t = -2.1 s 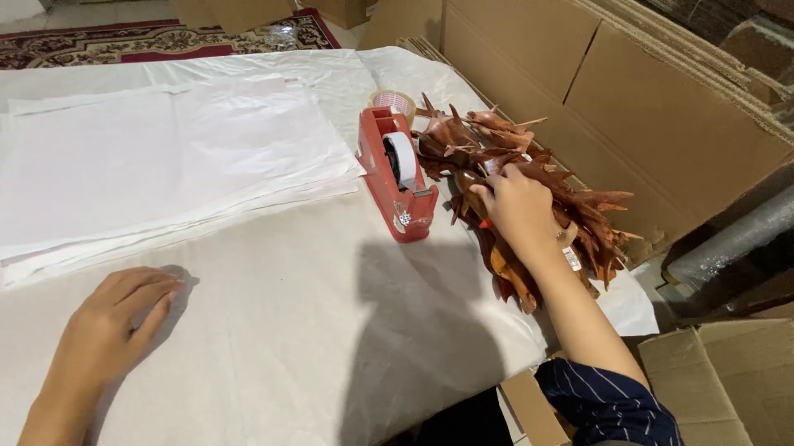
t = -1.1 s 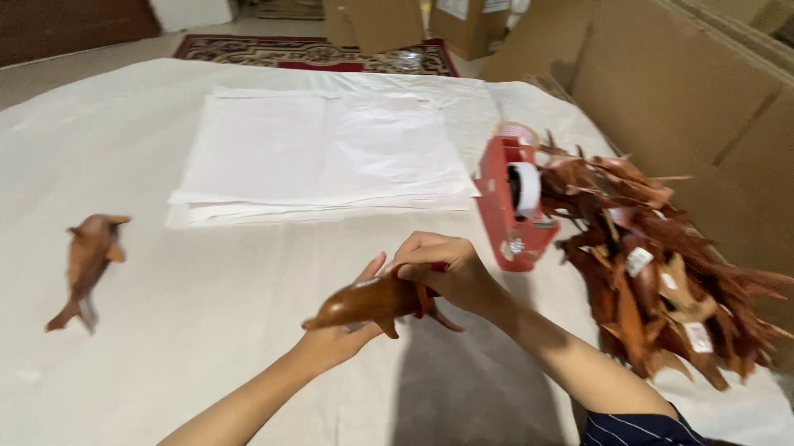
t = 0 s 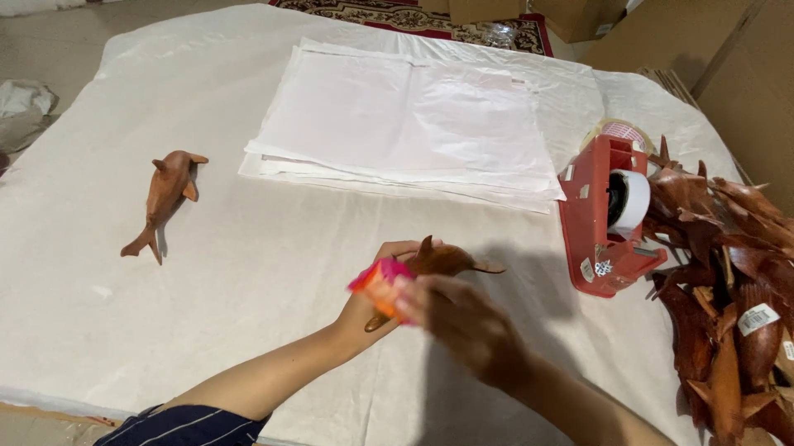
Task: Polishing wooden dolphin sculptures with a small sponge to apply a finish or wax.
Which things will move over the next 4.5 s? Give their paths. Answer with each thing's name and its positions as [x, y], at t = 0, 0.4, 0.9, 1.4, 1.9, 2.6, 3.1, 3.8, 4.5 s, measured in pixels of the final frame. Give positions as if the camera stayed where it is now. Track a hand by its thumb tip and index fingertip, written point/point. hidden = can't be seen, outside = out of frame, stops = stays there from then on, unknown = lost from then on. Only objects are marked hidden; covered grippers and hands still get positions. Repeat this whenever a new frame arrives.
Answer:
glossy golden-brown wooden dolphin: [428, 266] [419, 273] [406, 290] [406, 275] [403, 258] [393, 234] [385, 220] [380, 216] [360, 210]
pink and orange polishing sponge: [385, 287] [405, 270] [423, 270] [435, 256] [455, 236] [456, 256] [468, 239] [474, 236] [478, 239]
left hand: [425, 302]/[420, 251] [424, 295]/[418, 295] [435, 306]/[420, 262] [430, 300]/[419, 245] [424, 296]/[400, 231] [430, 247]/[404, 220] [418, 229]/[398, 220] [384, 219]/[378, 208] [360, 205]/[357, 195]
right hand: [433, 326]/[403, 299] [425, 299]/[420, 269] [437, 295]/[431, 288] [442, 284]/[434, 275] [454, 266]/[455, 256] [459, 269]/[465, 258] [473, 246]/[463, 237] [475, 245]/[471, 236] [471, 246]/[476, 246]

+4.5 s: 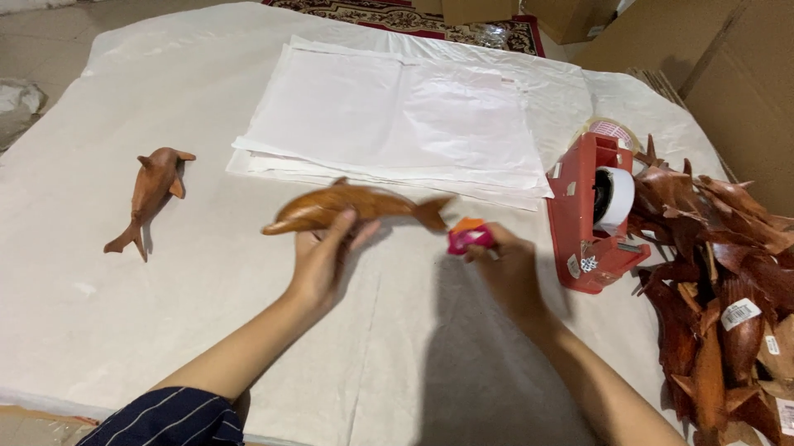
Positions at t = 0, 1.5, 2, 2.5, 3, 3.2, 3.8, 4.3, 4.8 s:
glossy golden-brown wooden dolphin: [350, 207] [389, 246] [396, 244] [404, 252] [411, 247] [415, 244] [386, 230] [341, 210] [393, 255]
pink and orange polishing sponge: [469, 237] [441, 272] [482, 228] [476, 220] [469, 235] [456, 249] [366, 334] [418, 256] [459, 220]
left hand: [350, 202]/[347, 192] [398, 267]/[385, 209] [406, 277]/[385, 221] [413, 280]/[397, 231] [419, 277]/[410, 220] [421, 271]/[416, 219] [359, 222]/[396, 216] [317, 189]/[350, 200] [394, 240]/[404, 231]
right hand: [462, 243]/[467, 243] [431, 294]/[422, 281] [473, 240]/[478, 209] [496, 235]/[484, 201] [472, 242]/[480, 246] [462, 248]/[459, 241] [372, 349]/[366, 342] [431, 268]/[438, 249] [461, 233]/[473, 215]

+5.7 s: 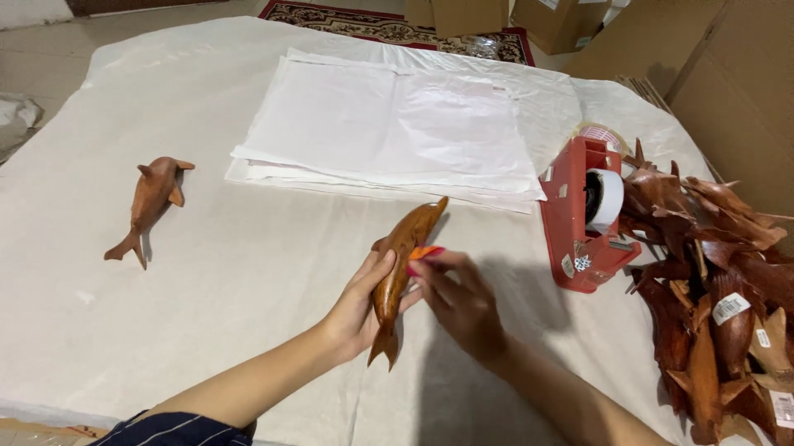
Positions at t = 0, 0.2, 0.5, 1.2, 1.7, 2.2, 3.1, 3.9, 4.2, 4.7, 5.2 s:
glossy golden-brown wooden dolphin: [399, 263] [394, 253] [402, 269] [403, 257] [410, 271] [427, 279] [412, 270] [411, 273] [412, 278] [409, 264] [385, 242]
pink and orange polishing sponge: [423, 259] [389, 301] [443, 244] [449, 246] [455, 246] [503, 229] [448, 247] [434, 263] [455, 236] [381, 322] [380, 328]
left hand: [391, 252]/[400, 238] [382, 241]/[395, 227] [401, 255]/[414, 237] [408, 271]/[405, 239] [419, 295]/[413, 246] [411, 301]/[428, 278] [400, 281]/[415, 242] [400, 273]/[423, 231] [375, 263]/[438, 238] [355, 235]/[416, 232] [364, 230]/[401, 244]
right hand: [419, 275]/[409, 263] [391, 312]/[376, 305] [446, 264]/[441, 249] [443, 262]/[436, 256] [454, 270]/[440, 261] [504, 247]/[503, 238] [449, 264]/[437, 261] [424, 294]/[417, 270] [450, 263]/[442, 244] [379, 347]/[369, 328] [392, 341]/[374, 346]

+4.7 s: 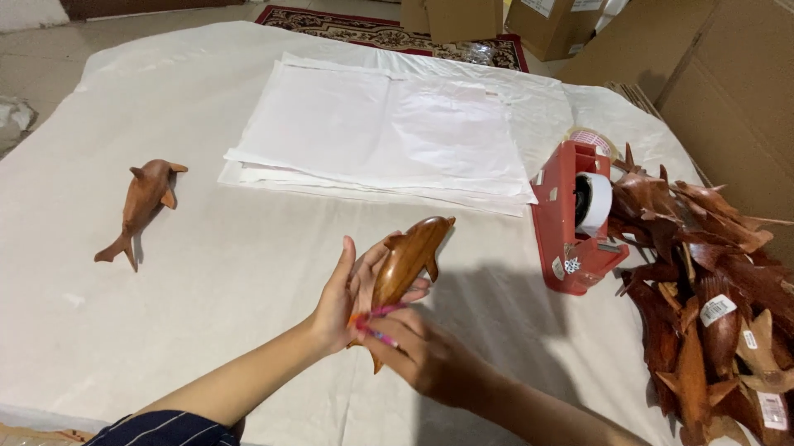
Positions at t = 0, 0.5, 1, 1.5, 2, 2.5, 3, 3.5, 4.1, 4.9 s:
glossy golden-brown wooden dolphin: [401, 266] [377, 245] [383, 255] [374, 252] [393, 286] [389, 282] [395, 284] [374, 266] [328, 220] [319, 234]
pink and orange polishing sponge: [372, 325] [370, 331] [437, 272] [482, 228] [424, 265] [416, 278] [422, 278] [384, 344] [424, 286] [415, 297]
left hand: [346, 238]/[408, 235] [356, 233]/[393, 247] [357, 231]/[407, 230] [347, 225]/[396, 236] [382, 258]/[423, 292] [368, 253]/[423, 262] [372, 258]/[409, 261] [346, 241]/[411, 249] [348, 233]/[336, 203] [293, 178]/[307, 191]
right hand: [370, 350]/[360, 330] [382, 344]/[365, 348] [451, 282]/[439, 262] [504, 237]/[509, 217] [434, 280]/[414, 271] [406, 303]/[400, 280] [425, 291]/[413, 276] [393, 340]/[371, 349] [429, 286]/[414, 279] [422, 293]/[408, 284]

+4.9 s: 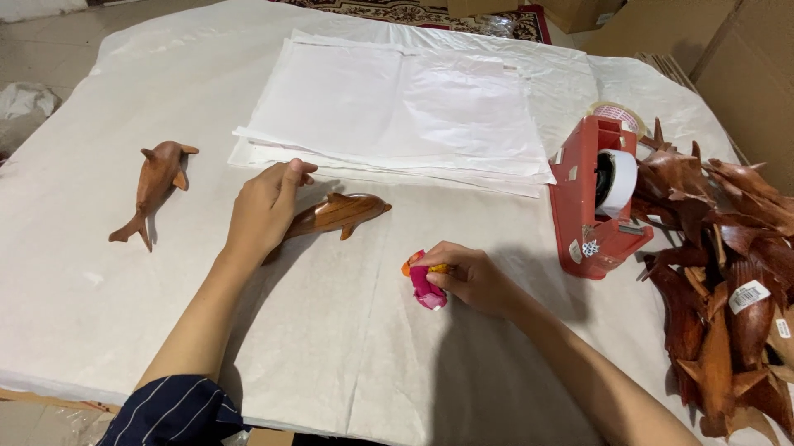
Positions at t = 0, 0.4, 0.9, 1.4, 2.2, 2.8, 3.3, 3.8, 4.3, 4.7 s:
glossy golden-brown wooden dolphin: [325, 216] [344, 198] [406, 241] [396, 224] [408, 238] [419, 238] [430, 267] [401, 289] [390, 275] [383, 271]
pink and orange polishing sponge: [424, 280] [424, 279] [445, 248] [452, 233] [435, 268] [440, 260] [458, 257] [430, 280] [420, 275] [408, 294]
left hand: [298, 158]/[313, 172] [339, 200]/[339, 193] [406, 244]/[417, 243] [393, 228]/[405, 228] [404, 260]/[416, 248] [419, 279]/[401, 236] [404, 272]/[408, 232] [385, 227]/[406, 240] [367, 215]/[383, 227] [365, 220]/[378, 224]
right hand: [431, 277]/[417, 267] [428, 276]/[415, 263] [452, 250]/[451, 237] [464, 228]/[451, 219] [438, 247]/[432, 265] [438, 245]/[431, 253] [463, 238]/[451, 268] [426, 258]/[423, 287] [424, 260]/[418, 286] [407, 305]/[398, 280]

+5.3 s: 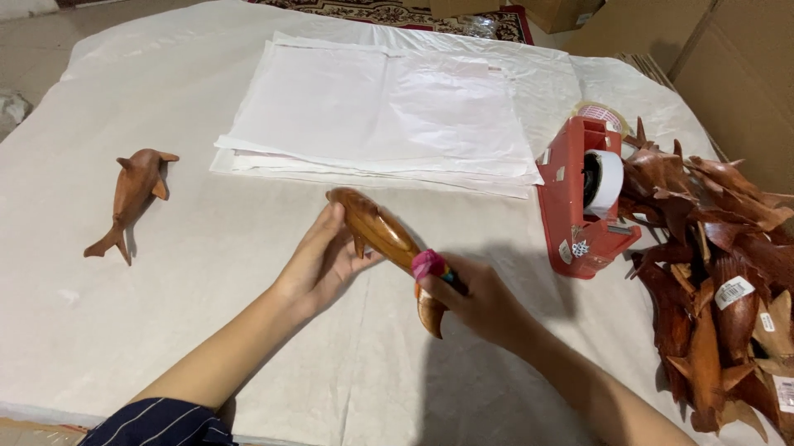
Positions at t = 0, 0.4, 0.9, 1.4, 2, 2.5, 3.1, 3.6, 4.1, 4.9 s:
glossy golden-brown wooden dolphin: [387, 235] [378, 229] [365, 218] [363, 216] [324, 198] [404, 297] [398, 294] [392, 273] [399, 270] [416, 288]
pink and orange polishing sponge: [432, 268] [438, 259] [419, 251] [424, 246] [462, 219] [425, 264] [418, 270] [436, 261] [418, 295] [440, 260]
left hand: [339, 203]/[359, 202] [327, 200]/[335, 202] [346, 199]/[338, 195] [332, 199]/[339, 205] [326, 204]/[291, 182] [399, 318]/[405, 292] [413, 319]/[393, 263] [408, 299]/[381, 256] [406, 297]/[405, 282] [415, 331]/[422, 346]
right hand: [413, 283]/[413, 292] [430, 254]/[437, 275] [422, 262]/[424, 220] [435, 265]/[431, 244] [472, 238]/[464, 228] [436, 294]/[420, 256] [420, 310]/[421, 269] [442, 279]/[431, 242] [419, 344]/[422, 258] [439, 275]/[433, 232]

